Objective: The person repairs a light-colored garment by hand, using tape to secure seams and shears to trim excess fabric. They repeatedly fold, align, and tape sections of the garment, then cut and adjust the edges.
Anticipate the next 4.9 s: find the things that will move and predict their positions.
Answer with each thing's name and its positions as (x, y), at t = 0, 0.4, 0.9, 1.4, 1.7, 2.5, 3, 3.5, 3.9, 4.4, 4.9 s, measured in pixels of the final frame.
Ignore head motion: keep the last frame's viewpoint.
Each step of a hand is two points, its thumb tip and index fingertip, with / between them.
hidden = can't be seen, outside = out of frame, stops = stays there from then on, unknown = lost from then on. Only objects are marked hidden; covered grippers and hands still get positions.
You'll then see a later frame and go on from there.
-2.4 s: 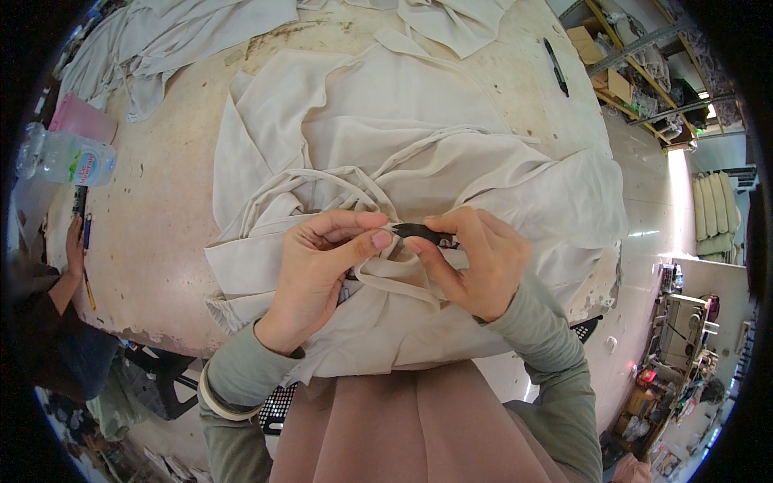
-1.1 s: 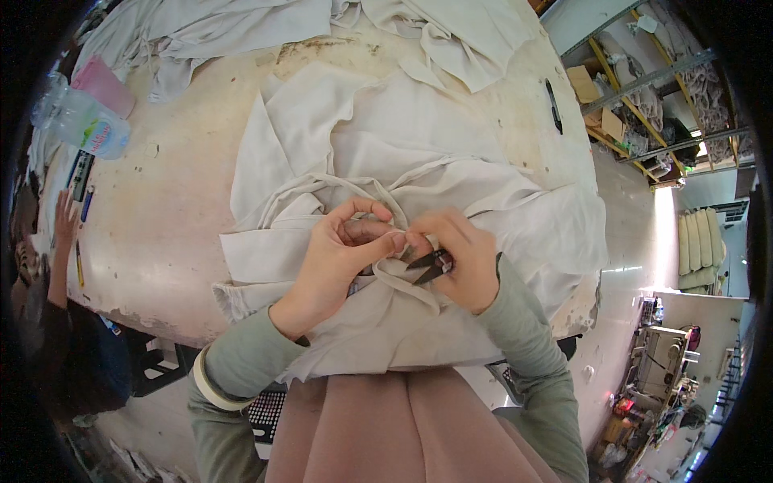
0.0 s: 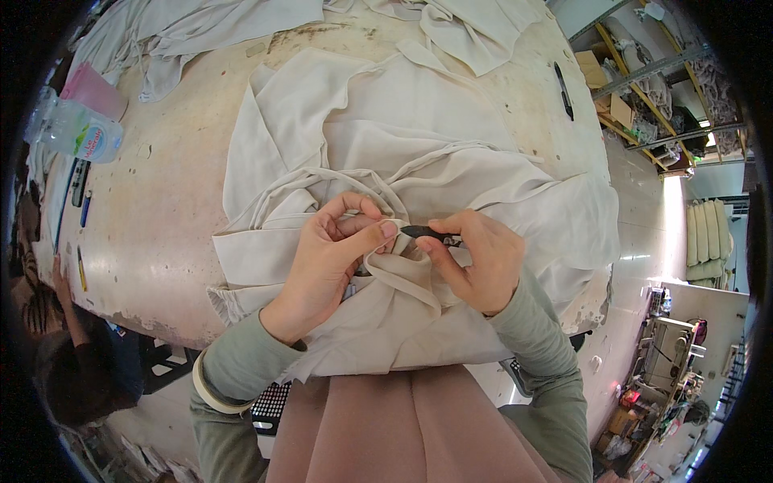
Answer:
light beige garment with straps: (380, 302) (382, 301) (385, 304) (391, 309) (390, 310) (384, 309) (386, 309) (370, 306) (359, 327) (289, 297) (350, 290)
black thread snips: (431, 234) (434, 233) (436, 274) (453, 235) (458, 243) (438, 233) (439, 232) (576, 117) (595, 145) stops
roll of masking tape: (213, 396) (213, 395) (216, 394) (218, 397) (218, 397) (215, 397) (215, 397) (222, 423) (246, 455) (232, 449) (240, 453)
left hand: (386, 227)/(376, 213) (385, 227)/(375, 215) (397, 239)/(384, 222) (401, 245)/(393, 226) (403, 250)/(405, 232) (391, 233)/(396, 223) (390, 232)/(397, 224) (370, 246)/(362, 193) (361, 324)/(354, 290) (76, 322)/(69, 276) (228, 294)/(211, 253)
right hand: (424, 242)/(441, 224) (426, 240)/(443, 223) (421, 262)/(421, 231) (417, 247)/(419, 238) (425, 249)/(426, 231) (427, 239)/(445, 224) (426, 238)/(445, 223) (567, 124)/(585, 114) (366, 267)/(335, 239) (392, 244)/(382, 210) (491, 203)/(486, 176)

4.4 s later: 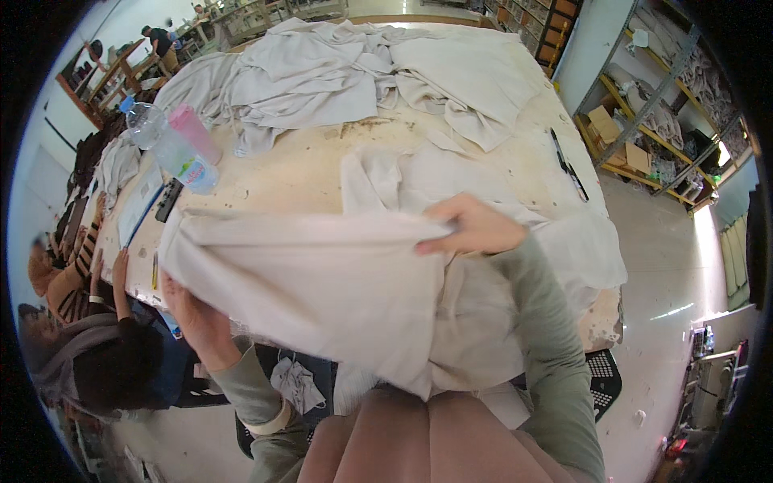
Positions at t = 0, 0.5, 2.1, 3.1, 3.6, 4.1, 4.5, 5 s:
light beige garment with straps: (356, 284) (396, 297) (373, 293) (372, 292) (382, 290) (387, 287) (416, 290) (420, 292)
roll of masking tape: (271, 420) (276, 427) (269, 425) (284, 422) (294, 428) (287, 420) (281, 364) (291, 353)
left hand: (177, 275)/(174, 249) (305, 295)/(297, 265) (234, 249)/(234, 239) (199, 273)/(197, 283) (215, 297)/(216, 298) (276, 279)/(282, 271) (434, 241)/(427, 232) (430, 243)/(422, 235)
right hand: (424, 253)/(418, 237) (494, 237)/(492, 221) (437, 222)/(440, 222) (491, 187)/(482, 173) (435, 221)/(418, 203) (419, 237)/(414, 171) (435, 251)/(459, 172) (446, 234)/(441, 228)

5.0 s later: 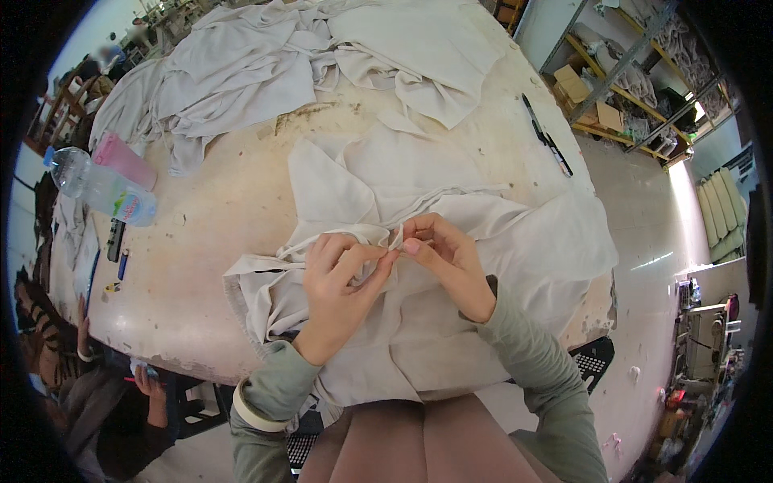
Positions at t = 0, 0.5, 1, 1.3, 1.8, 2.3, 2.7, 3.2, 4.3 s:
light beige garment with straps: (386, 320) (380, 318) (387, 308) (367, 338) (380, 331) (374, 321) (377, 322) (385, 311) (321, 285)
roll of masking tape: (256, 415) (263, 416) (251, 407) (252, 407) (254, 407) (253, 405) (253, 405) (258, 407) (323, 377)
left hand: (390, 258)/(380, 251) (356, 241)/(338, 194) (325, 246)/(361, 228) (417, 308)/(417, 276) (393, 269)/(396, 242) (381, 249)/(390, 247) (380, 243)/(391, 246) (382, 259)/(386, 275) (514, 148)/(540, 136)
right hand: (409, 246)/(402, 236) (407, 267)/(406, 250) (479, 220)/(475, 208) (421, 247)/(412, 242) (410, 238)/(398, 236) (405, 256)/(402, 232) (401, 257)/(390, 241) (467, 193)/(465, 198) (364, 385)/(338, 306)

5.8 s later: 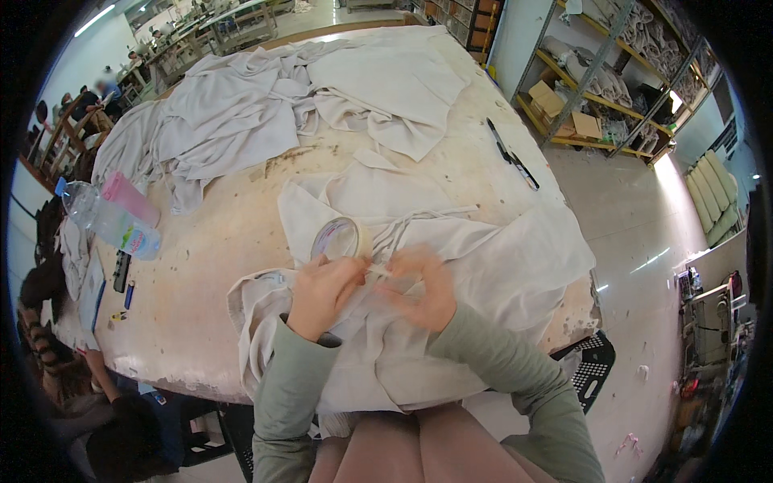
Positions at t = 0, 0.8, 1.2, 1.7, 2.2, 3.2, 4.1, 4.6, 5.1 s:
roll of masking tape: (342, 243) (334, 223) (319, 235) (358, 247) (365, 245) (366, 249) (353, 237) stops
left hand: (366, 275)/(370, 263) (356, 260)/(372, 243) (346, 251)/(358, 233) (379, 259)/(376, 251) (384, 265)/(379, 254) (380, 258)/(373, 245) (379, 258)/(372, 250) (375, 258)/(374, 248) (376, 262)/(373, 260)
right hand: (391, 271)/(396, 267) (454, 185)/(474, 160) (403, 227)/(431, 175) (404, 237)/(413, 203) (391, 249)/(398, 238) (387, 258)/(386, 250) (389, 256)/(386, 244) (384, 263)/(383, 249) (387, 261)/(387, 239)

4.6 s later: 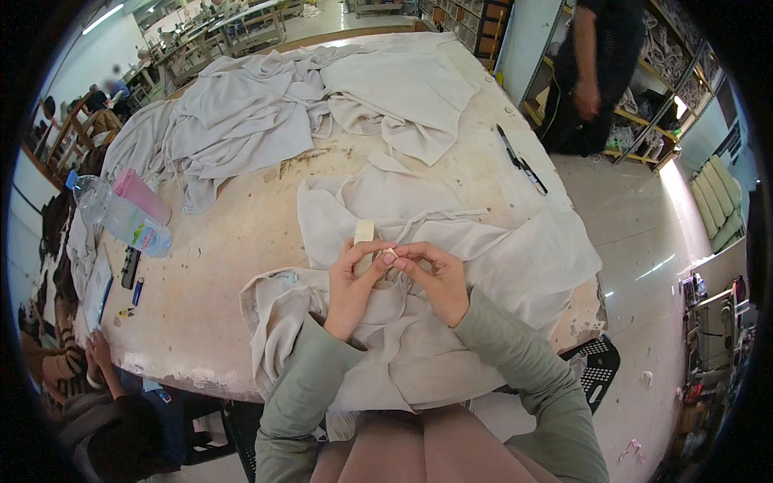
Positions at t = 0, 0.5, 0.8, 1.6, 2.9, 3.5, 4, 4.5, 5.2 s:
light beige garment with straps: (393, 338) (389, 340) (389, 343) (349, 334) (344, 331) (328, 351) (320, 348) stops
roll of masking tape: (364, 237) (363, 237) (362, 238) (228, 397) (234, 426) (265, 466) (248, 478) (252, 482) outside
left hand: (390, 258)/(389, 249) (391, 262)/(387, 260) (386, 261)/(381, 257) (147, 374)/(129, 339) (190, 314)/(196, 308) (226, 323)/(227, 297) (168, 359)/(174, 348) (172, 366)/(179, 358) (177, 365)/(185, 357)
right hand: (399, 263)/(397, 250) (401, 261)/(401, 241) (397, 265)/(394, 265) (420, 305)/(415, 294) (435, 232)/(429, 244) (465, 203)/(453, 178) (529, 141)/(521, 139) (526, 140)/(519, 135) (518, 141)/(511, 124)

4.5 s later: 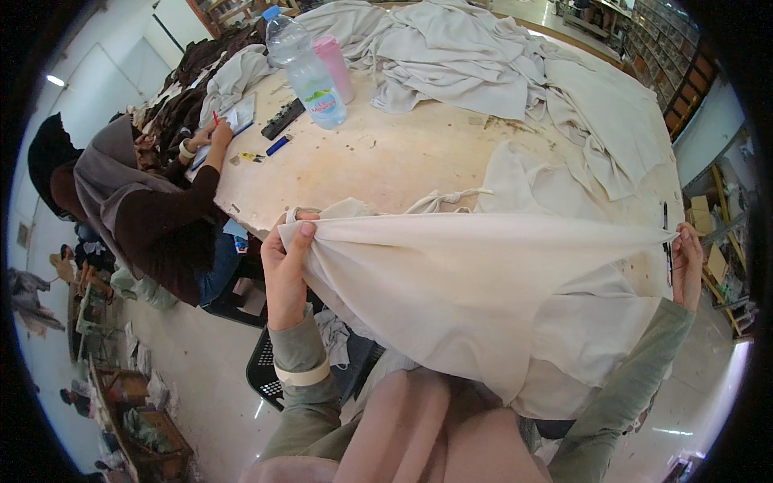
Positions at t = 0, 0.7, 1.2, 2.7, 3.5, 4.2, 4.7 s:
light beige garment with straps: (465, 290) (461, 291) (460, 290) (508, 298) (479, 318) (483, 319) (485, 320)
roll of masking tape: (302, 373) (300, 376) (301, 376) (305, 352) (374, 386) (380, 377) (384, 377)
left hand: (309, 222)/(315, 220) (310, 225)/(320, 223) (302, 226)/(312, 223) (312, 220)/(323, 219) (501, 307)/(503, 282) (502, 295)/(502, 292) (498, 294)/(502, 290)
right hand: (686, 232)/(683, 223) (679, 227)/(680, 211) (672, 231)/(672, 219) (665, 231)/(681, 201) (514, 300)/(527, 242) (521, 302)/(516, 256) (522, 299)/(513, 264)

